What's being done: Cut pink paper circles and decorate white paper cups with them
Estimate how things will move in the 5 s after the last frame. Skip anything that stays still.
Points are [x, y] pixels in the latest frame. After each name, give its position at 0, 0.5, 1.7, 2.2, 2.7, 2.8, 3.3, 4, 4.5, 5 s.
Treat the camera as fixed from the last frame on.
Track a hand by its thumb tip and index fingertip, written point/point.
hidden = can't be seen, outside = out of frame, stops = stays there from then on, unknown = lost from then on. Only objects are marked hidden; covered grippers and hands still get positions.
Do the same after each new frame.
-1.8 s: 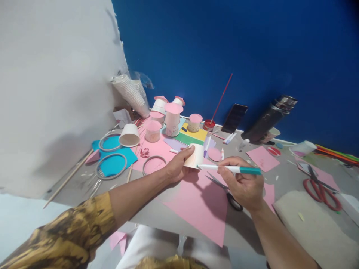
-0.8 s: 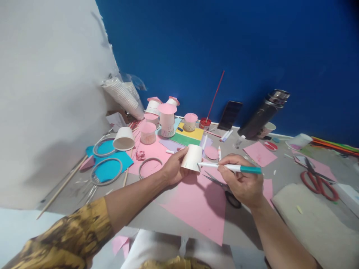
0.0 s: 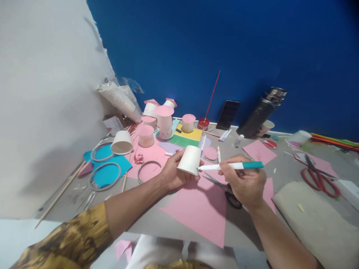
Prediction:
white marker with teal cap: [231, 167] [235, 162] [229, 167] [230, 167] [230, 166] [227, 169] stops
left hand: [187, 149]/[201, 155] [186, 149]/[199, 154] [187, 151]/[198, 153] [187, 151]/[197, 153] [184, 150]/[195, 151] [185, 151]/[196, 152] [185, 149]/[192, 153] [185, 149]/[191, 152] [189, 151]/[191, 154] [194, 154]/[190, 156]
right hand: [220, 163]/[222, 170] [227, 156]/[227, 162] [219, 161]/[220, 169] [220, 162]/[221, 169] [219, 163]/[221, 170] [219, 163]/[220, 170] [214, 168]/[216, 174] [218, 164]/[220, 171] [216, 167]/[217, 173] [214, 169]/[215, 174]

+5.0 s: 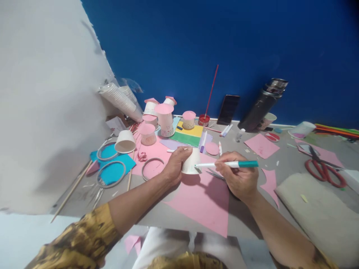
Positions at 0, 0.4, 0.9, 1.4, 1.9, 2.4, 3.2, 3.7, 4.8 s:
white paper cup with teal marks: [192, 161] [191, 162] [191, 164] [191, 164] [194, 158] [190, 154] [185, 151] [187, 155] [186, 158]
white marker with teal cap: [227, 164] [222, 169] [218, 170] [216, 171] [239, 152] [214, 164] [240, 157] [225, 170] [225, 169]
left hand: [195, 149]/[191, 152] [195, 149]/[191, 151] [198, 152]/[188, 149] [199, 153]/[188, 150] [193, 147]/[188, 145] [183, 144]/[194, 142] [179, 141]/[187, 140] [184, 145]/[193, 142] [184, 147]/[194, 144]
right hand: [214, 163]/[216, 168] [212, 165]/[214, 170] [208, 168]/[210, 173] [206, 170]/[208, 174] [230, 149]/[227, 148] [206, 165]/[206, 165] [229, 157]/[224, 151] [218, 169]/[215, 169] [221, 165]/[217, 170]

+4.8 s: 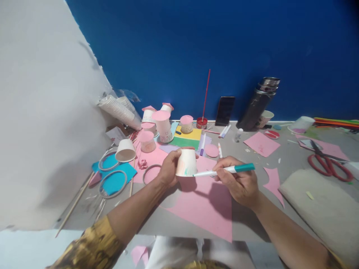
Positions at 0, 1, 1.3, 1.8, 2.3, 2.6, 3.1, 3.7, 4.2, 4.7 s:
white paper cup with teal marks: [186, 163] [187, 163] [185, 163] [182, 162] [182, 162] [188, 161] [187, 165] [194, 166] [195, 169] [194, 165]
white marker with teal cap: [224, 171] [233, 165] [231, 166] [227, 170] [234, 164] [238, 165] [238, 165] [233, 157] [227, 145] [234, 164]
left hand: [183, 152]/[193, 148] [183, 151]/[194, 150] [182, 151]/[193, 150] [182, 151]/[193, 149] [177, 143]/[191, 148] [183, 147]/[191, 147] [186, 151]/[192, 148] [188, 148]/[191, 147] [198, 177]/[201, 151] [195, 173]/[198, 157]
right hand: [220, 167]/[216, 173] [221, 166]/[218, 171] [219, 165]/[217, 172] [217, 165]/[215, 172] [221, 160]/[218, 167] [224, 162]/[220, 166] [224, 162]/[220, 170] [219, 157]/[216, 155] [225, 156]/[217, 141] [238, 172]/[227, 166]

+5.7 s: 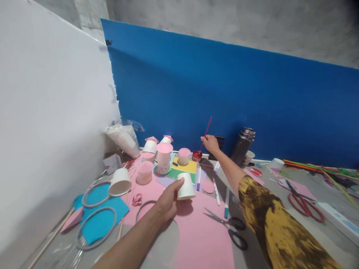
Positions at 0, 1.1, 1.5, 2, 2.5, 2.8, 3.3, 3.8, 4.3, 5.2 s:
long red paintbrush: [205, 135] [249, 180] [250, 185] [248, 188] [250, 189] [247, 188] [250, 186] [256, 185] [262, 184] [265, 182]
right hand: [200, 137]/[202, 136] [232, 174]/[229, 175] [232, 181]/[228, 182] [227, 185]/[224, 186] [228, 185]/[224, 186] [227, 184]/[225, 187] [229, 183]/[226, 186] [231, 182]/[228, 184] [235, 181]/[231, 185] [235, 180]/[231, 183]

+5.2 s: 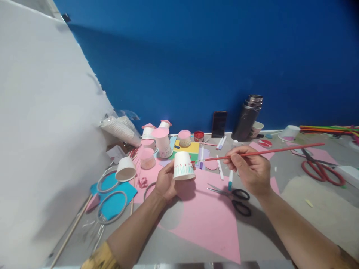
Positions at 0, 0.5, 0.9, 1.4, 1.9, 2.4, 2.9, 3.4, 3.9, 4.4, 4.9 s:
white paper cup with teal marks: [183, 166] [193, 172] [202, 182] [192, 172] [189, 174] [187, 169] [187, 170] [187, 170] [187, 171] [186, 171] [185, 174]
long red paintbrush: [258, 153] [245, 168] [224, 178] [238, 172] [255, 157] [252, 164] [254, 161] stops
left hand: [177, 159]/[189, 158] [188, 163]/[192, 157] [199, 176]/[201, 159] [193, 175]/[191, 155] [192, 173]/[191, 160] [182, 160]/[183, 156] [184, 161]/[185, 156] [182, 163]/[184, 154] [180, 165]/[184, 154] [178, 167]/[184, 154] [176, 169]/[186, 155]
right hand: [231, 155]/[228, 159] [221, 153]/[218, 152] [202, 176]/[202, 165] [218, 157]/[210, 153] [231, 153]/[226, 158] [230, 162]/[227, 166] [232, 159]/[229, 164] [231, 160]/[228, 164] [231, 159]/[229, 163] [234, 158]/[231, 161] [234, 159]/[231, 162]

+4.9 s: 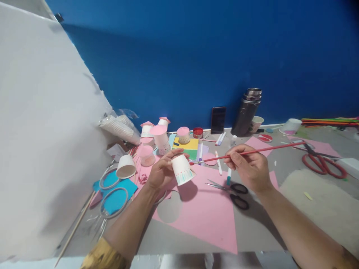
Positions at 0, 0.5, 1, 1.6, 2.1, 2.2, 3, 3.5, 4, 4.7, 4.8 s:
white paper cup with teal marks: [182, 170] [180, 169] [182, 171] [183, 167] [181, 166] [181, 166] [182, 163] [184, 159] [187, 167] [187, 171] [187, 171]
long red paintbrush: [247, 152] [248, 147] [236, 155] [249, 143] [213, 111] [207, 108] [199, 109] stops
left hand: [173, 165]/[183, 151] [169, 163]/[181, 150] [173, 166]/[184, 153] [175, 161]/[181, 150] [178, 159]/[176, 152] [178, 159]/[176, 152] [176, 155]/[175, 151] [174, 153]/[177, 152] [191, 171]/[186, 154] [156, 204]/[154, 195] [161, 203]/[159, 197]
right hand: [230, 153]/[228, 157] [237, 145]/[235, 149] [224, 155]/[223, 159] [236, 140]/[235, 142] [208, 112]/[208, 119] [202, 110]/[204, 116] [206, 134]/[207, 139] [221, 158]/[222, 162] [220, 156]/[220, 160] [223, 159]/[222, 161] [222, 159]/[222, 163]

